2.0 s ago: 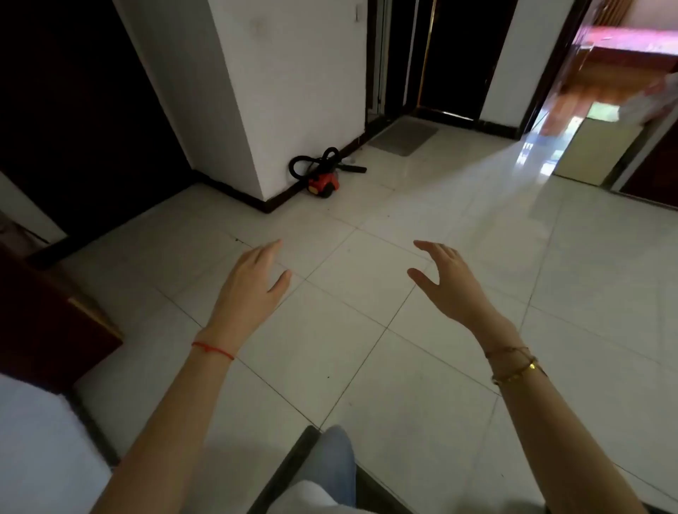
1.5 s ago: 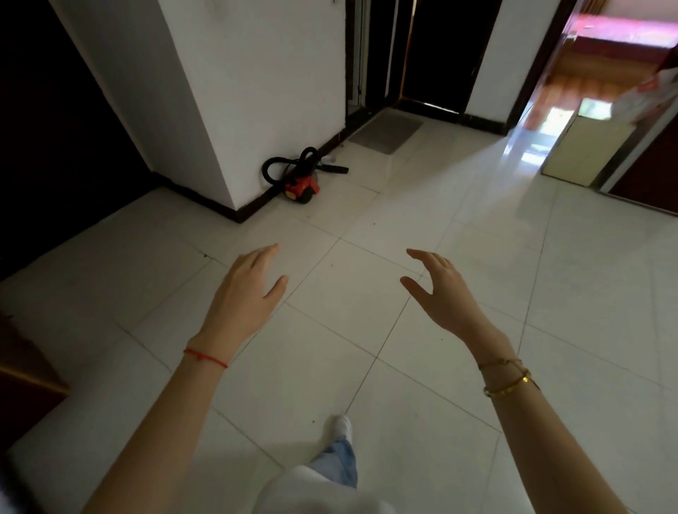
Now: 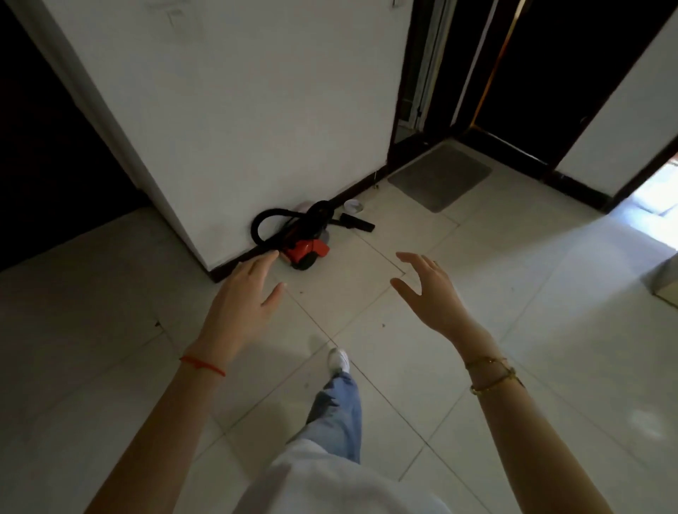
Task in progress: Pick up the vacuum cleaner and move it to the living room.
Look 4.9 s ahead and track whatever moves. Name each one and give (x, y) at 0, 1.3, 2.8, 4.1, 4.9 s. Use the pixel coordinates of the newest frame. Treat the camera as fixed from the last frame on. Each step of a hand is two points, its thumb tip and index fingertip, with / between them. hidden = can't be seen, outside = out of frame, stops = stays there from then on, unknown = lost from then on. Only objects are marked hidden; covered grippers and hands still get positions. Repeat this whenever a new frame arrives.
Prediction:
black vacuum hose with wand and nozzle: (297, 215) (297, 215) (290, 211) (278, 216) (289, 190)
left hand: (283, 281)/(274, 248) (306, 131)/(297, 122) (307, 218)/(301, 214) (295, 230)/(291, 224) (293, 212)/(290, 203)
right hand: (393, 280)/(398, 254) (353, 127)/(351, 120) (322, 210)/(323, 195) (291, 216)/(291, 217) (307, 206)/(303, 193)

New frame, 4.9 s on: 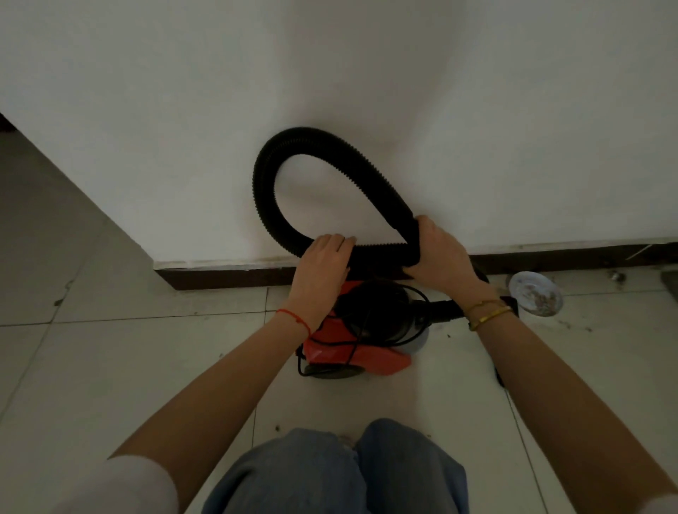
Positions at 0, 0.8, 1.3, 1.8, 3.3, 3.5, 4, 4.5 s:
red and black vacuum cleaner: (363, 326) (365, 329) (367, 317) (436, 202) hidden hidden hidden hidden
black vacuum hose with wand and nozzle: (381, 196) (392, 198) (441, 143) hidden hidden hidden hidden hidden
left hand: (344, 264)/(353, 235) (374, 307)/(364, 294) (378, 293)/(373, 271) outside unknown
right hand: (399, 266)/(413, 226) (416, 246)/(420, 221) (452, 218)/(455, 189) unknown

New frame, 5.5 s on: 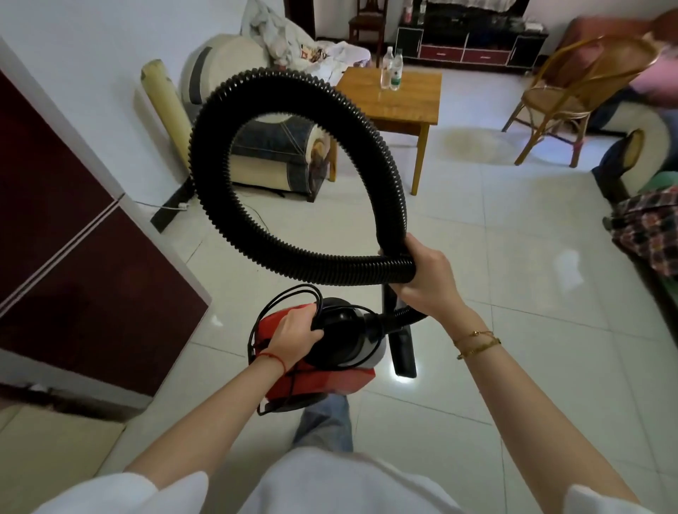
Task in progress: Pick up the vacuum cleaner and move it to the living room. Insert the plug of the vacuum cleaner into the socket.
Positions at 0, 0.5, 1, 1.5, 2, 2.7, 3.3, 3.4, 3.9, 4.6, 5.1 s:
red and black vacuum cleaner: (322, 350) (326, 217) (328, 157) (320, 135) (312, 154) (309, 192) (311, 197) stops
black vacuum hose with wand and nozzle: (388, 201) (368, 108) (353, 63) (328, 59) (313, 94) (305, 132) (305, 136) stops
left hand: (319, 331)/(321, 318) (329, 201)/(330, 200) (327, 143)/(325, 141) (321, 124)/(315, 123) (313, 145)/(308, 144) (308, 186)/(302, 184) (310, 190)/(304, 188) (311, 189)/(305, 187) (295, 196)/(295, 195) (299, 207)/(296, 205) (295, 203)/(298, 203)
right hand: (390, 273)/(388, 249) (370, 141)/(371, 129) (357, 88)/(357, 77) (339, 71)/(333, 61) (322, 104)/(319, 97) (314, 147)/(313, 141) (308, 153)/(310, 140) (309, 156)/(311, 138) (310, 159)/(313, 139) (309, 184)/(306, 183) (306, 183)/(306, 182)

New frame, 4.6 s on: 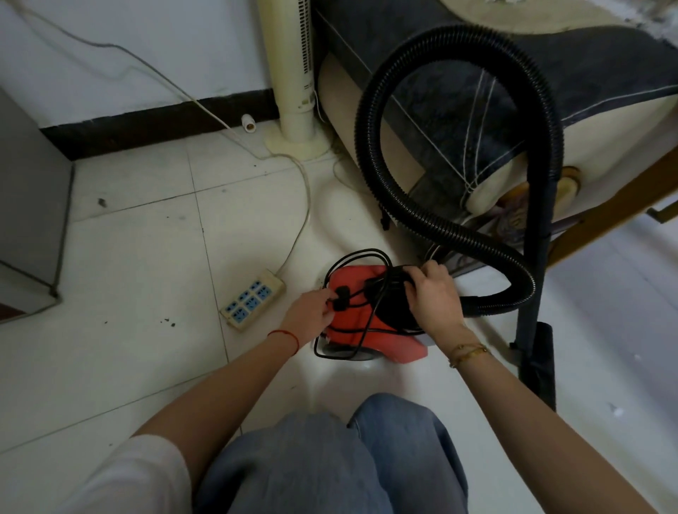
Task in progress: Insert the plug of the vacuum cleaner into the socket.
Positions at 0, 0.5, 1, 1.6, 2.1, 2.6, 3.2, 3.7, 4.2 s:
black power plug with cord: (390, 278) (399, 275) (365, 262) (354, 232) (345, 247) (340, 272) (308, 278) (264, 287) (260, 253)
left hand: (331, 310)/(337, 295) (327, 293)/(340, 296) (279, 269)/(286, 284) (270, 341)/(251, 357) (280, 269)/(303, 294) (302, 310)/(301, 311) (259, 255)/(261, 252) (260, 292)/(254, 286) (261, 358)/(258, 362)
right hand: (410, 282)/(409, 269) (395, 276)/(397, 273) (347, 263)/(348, 262) (343, 227)/(347, 228) (334, 247)/(328, 255) (345, 269)/(341, 278) (329, 255)/(323, 265) (262, 271)/(271, 292) (262, 262)/(255, 275)

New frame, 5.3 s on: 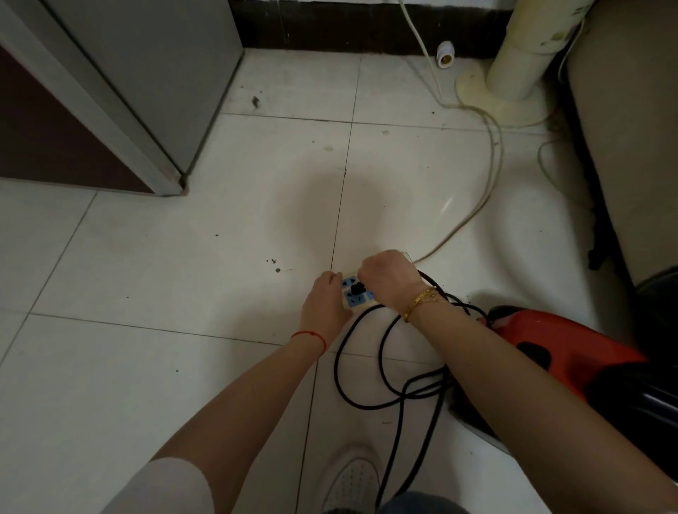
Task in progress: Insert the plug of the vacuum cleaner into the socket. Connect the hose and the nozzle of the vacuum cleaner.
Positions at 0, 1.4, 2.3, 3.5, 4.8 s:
left hand: (350, 306)/(343, 279) (344, 291)/(348, 254) (545, 410)/(557, 367) (573, 413)/(579, 377) unknown
right hand: (377, 276)/(375, 279) (388, 265)/(390, 260) (664, 408)/(662, 397) outside outside

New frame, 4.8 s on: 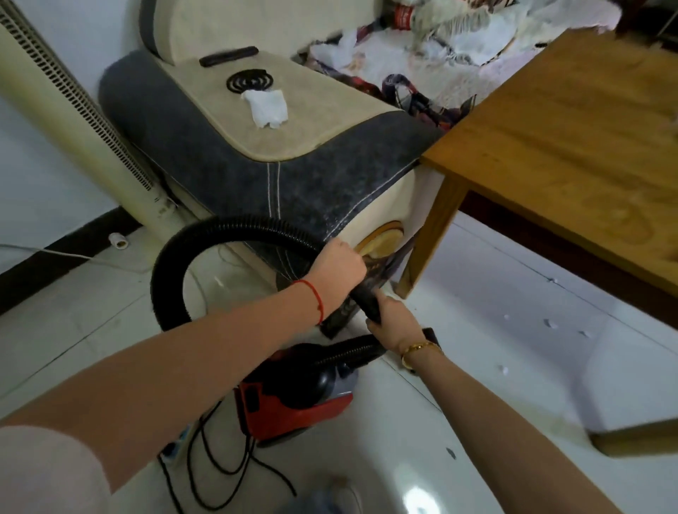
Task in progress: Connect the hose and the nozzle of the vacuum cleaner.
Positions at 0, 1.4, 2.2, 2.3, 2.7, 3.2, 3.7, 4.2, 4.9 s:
black vacuum hose with wand and nozzle: (323, 256) (383, 344) (398, 340) (404, 334) (445, 311) (475, 310) (413, 321) (404, 318) (456, 279)
left hand: (348, 265)/(351, 261) (409, 332)/(406, 317) (421, 338)/(421, 327) (426, 332)/(426, 321) (467, 310)/(467, 300) (496, 311)/(495, 298) (443, 320)/(440, 308) (431, 313)/(426, 305) (476, 275)/(473, 269)
right hand: (368, 321)/(371, 302) (434, 332)/(429, 317) (437, 334)/(439, 324) (442, 330)/(444, 319) (486, 310)/(490, 300) (515, 311)/(517, 303) (453, 316)/(454, 308) (443, 306)/(441, 298) (488, 275)/(489, 266)

